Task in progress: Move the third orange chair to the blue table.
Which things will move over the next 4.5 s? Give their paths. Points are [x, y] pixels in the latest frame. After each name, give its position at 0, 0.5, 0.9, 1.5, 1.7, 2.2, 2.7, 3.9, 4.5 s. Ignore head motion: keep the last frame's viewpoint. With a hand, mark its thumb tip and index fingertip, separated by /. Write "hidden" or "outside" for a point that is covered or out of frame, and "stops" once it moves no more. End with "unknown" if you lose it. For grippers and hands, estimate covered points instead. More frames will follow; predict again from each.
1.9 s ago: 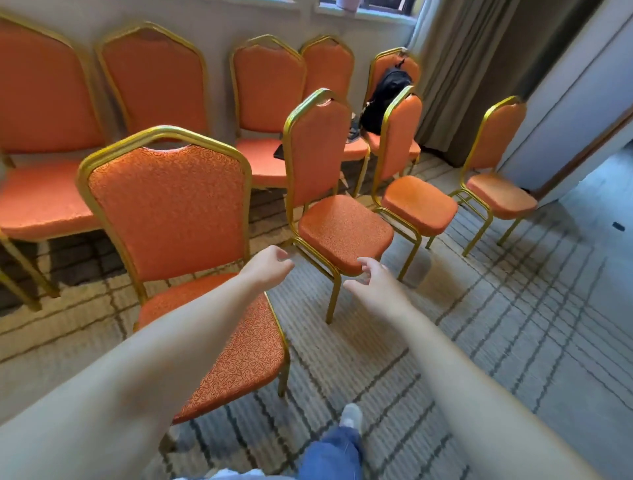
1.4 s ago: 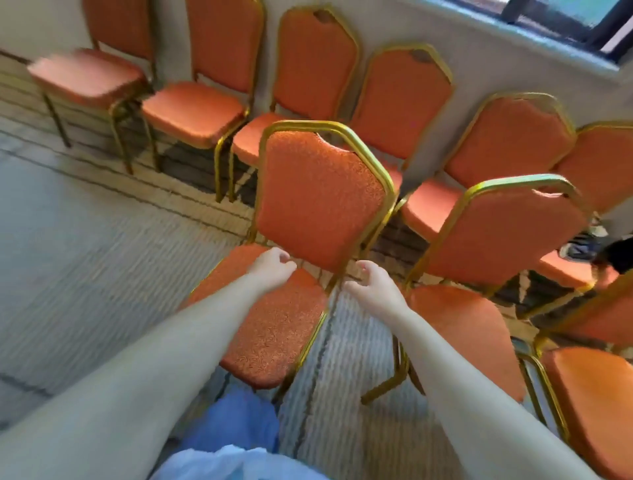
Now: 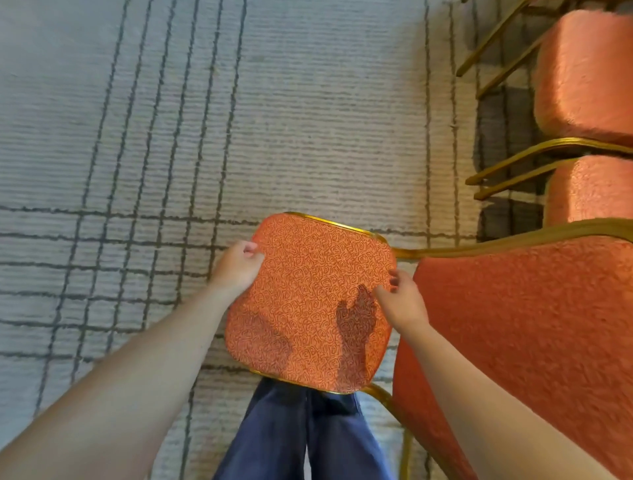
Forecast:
orange banquet chair with gold frame: [341, 307] [341, 307] [336, 300] [334, 299] [333, 298] [336, 301] [371, 326] outside outside
left hand: [263, 254]/[259, 250] [266, 251]/[251, 241] [265, 245]/[253, 249] [265, 246]/[257, 250] [266, 245]/[256, 250] [261, 246]/[250, 254] [245, 211]/[230, 234] outside outside
right hand: [375, 284]/[389, 269] [371, 283]/[386, 277] [372, 278]/[388, 280] [372, 276]/[376, 285] [373, 275]/[379, 286] [376, 278]/[380, 288] [448, 254]/[448, 271] outside outside

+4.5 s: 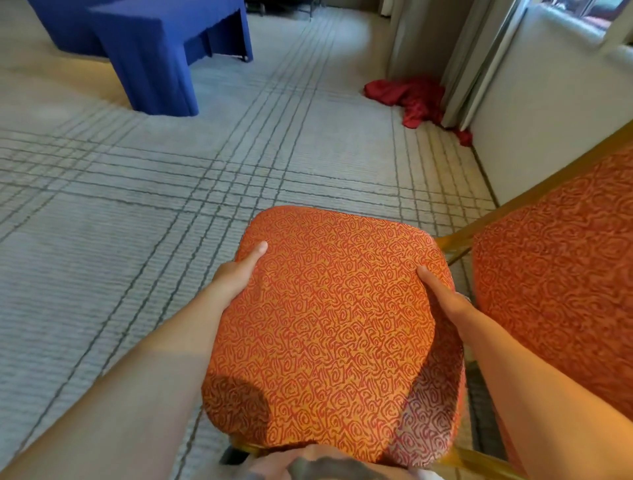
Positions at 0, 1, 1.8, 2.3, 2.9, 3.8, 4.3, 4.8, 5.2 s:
orange banquet chair with gold frame: [371, 332] [350, 128] [350, 65] [341, 33] [335, 18] outside outside outside outside
left hand: [265, 240]/[251, 266] [301, 83]/[288, 109] [316, 35]/[307, 57] [311, 9]/[304, 28] outside/[304, 17] outside outside outside outside
right hand: [415, 268]/[412, 284] [378, 102]/[381, 126] [369, 49]/[371, 75] [358, 17]/[358, 42] [347, 10]/[349, 27] outside/[336, 2] outside/[336, 0] outside outside

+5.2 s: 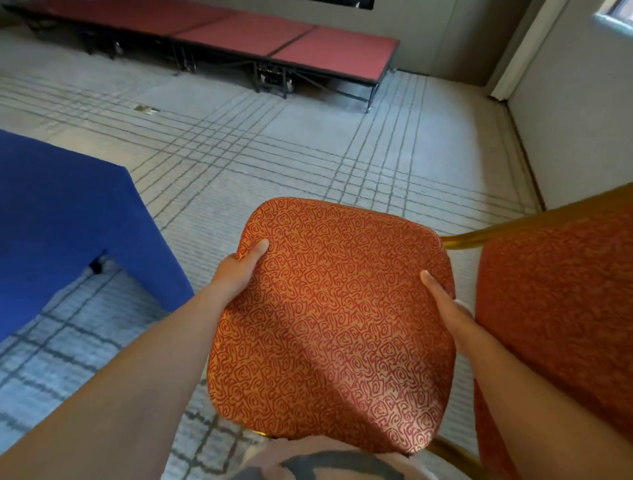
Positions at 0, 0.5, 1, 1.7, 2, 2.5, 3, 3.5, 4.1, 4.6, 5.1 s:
orange banquet chair with gold frame: [371, 322] [327, 200] [264, 130] [186, 90] [141, 83] [71, 65] [49, 82] [59, 130] [72, 149] [79, 140] [79, 140]
left hand: [267, 239]/[251, 257] [244, 130]/[234, 157] [185, 65]/[183, 92] [108, 48]/[110, 69] [59, 47]/[64, 69] outside outside outside [2, 146]/[10, 156] [6, 124]/[7, 136] outside/[2, 75]
right hand: [420, 269]/[420, 285] [348, 141]/[353, 169] [270, 70]/[280, 97] [182, 45]/[195, 72] [132, 39]/[149, 66] [58, 25]/[77, 45] [33, 49]/[49, 62] [43, 102]/[55, 109] [54, 121]/[72, 129] [45, 108]/[54, 112] [25, 64]/[26, 68]

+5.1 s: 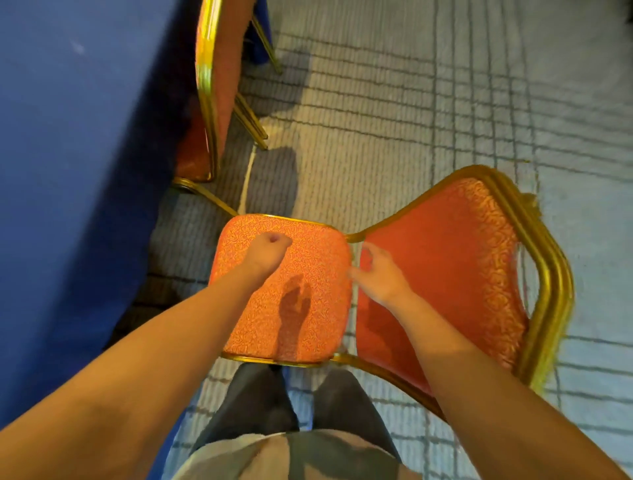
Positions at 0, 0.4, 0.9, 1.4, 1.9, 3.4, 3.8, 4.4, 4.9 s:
orange banquet chair with gold frame: [331, 297] [331, 297] [331, 297] [331, 297] [331, 297] [336, 285] [303, 278] [221, 254] [189, 241]
left hand: [290, 241]/[292, 245] [327, 247]/[330, 255] [362, 285]/[375, 304] [357, 297]/[375, 306] [377, 330]/[382, 334] [380, 342]/[379, 366] [337, 341]/[337, 367] [173, 298]/[175, 337] [129, 297]/[128, 327]
right hand: [345, 270]/[353, 253] [387, 271]/[393, 242] [419, 265]/[410, 227] [403, 236]/[380, 214] [401, 240]/[398, 237] [385, 237]/[392, 223] [346, 231]/[357, 218] [205, 198]/[226, 189] [165, 184]/[189, 176]

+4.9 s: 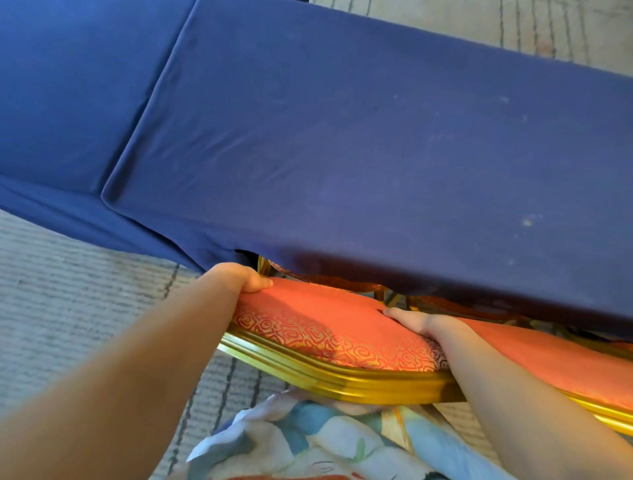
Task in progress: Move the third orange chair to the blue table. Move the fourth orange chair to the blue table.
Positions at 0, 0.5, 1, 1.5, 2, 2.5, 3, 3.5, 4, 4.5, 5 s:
orange banquet chair with gold frame: [328, 319] [310, 310] [310, 310] [310, 310] [310, 310] hidden hidden hidden hidden hidden hidden
left hand: [270, 280]/[247, 273] [271, 275]/[256, 269] [214, 296]/[191, 313] outside outside outside outside outside outside outside outside
right hand: [384, 305]/[398, 319] [354, 295]/[362, 303] [304, 301]/[318, 275] outside/[7, 355] outside outside outside outside outside outside outside

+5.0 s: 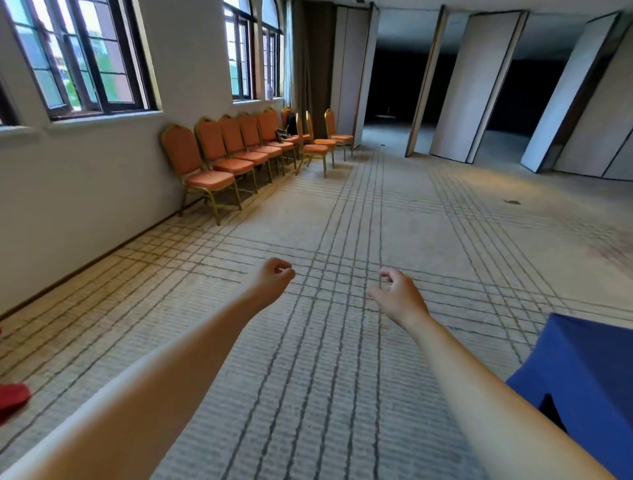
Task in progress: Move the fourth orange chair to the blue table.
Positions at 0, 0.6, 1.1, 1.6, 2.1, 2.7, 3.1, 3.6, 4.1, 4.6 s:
left hand: [293, 268]/[291, 267] [320, 174]/[318, 176] [334, 151]/[332, 152] [338, 139]/[335, 140] [336, 126]/[334, 128] [331, 117]/[330, 119] [327, 115]/[326, 117] [329, 114]/[328, 115] [330, 111]/[329, 113] [325, 110]/[324, 112]
right hand: [366, 286]/[377, 272] [360, 187]/[367, 182] [360, 157]/[365, 155] [358, 143]/[361, 141] [351, 131]/[355, 130] [343, 120]/[345, 119] [339, 117]/[341, 117] [339, 116]/[341, 116] [337, 112]/[338, 111] [332, 111]/[332, 111]

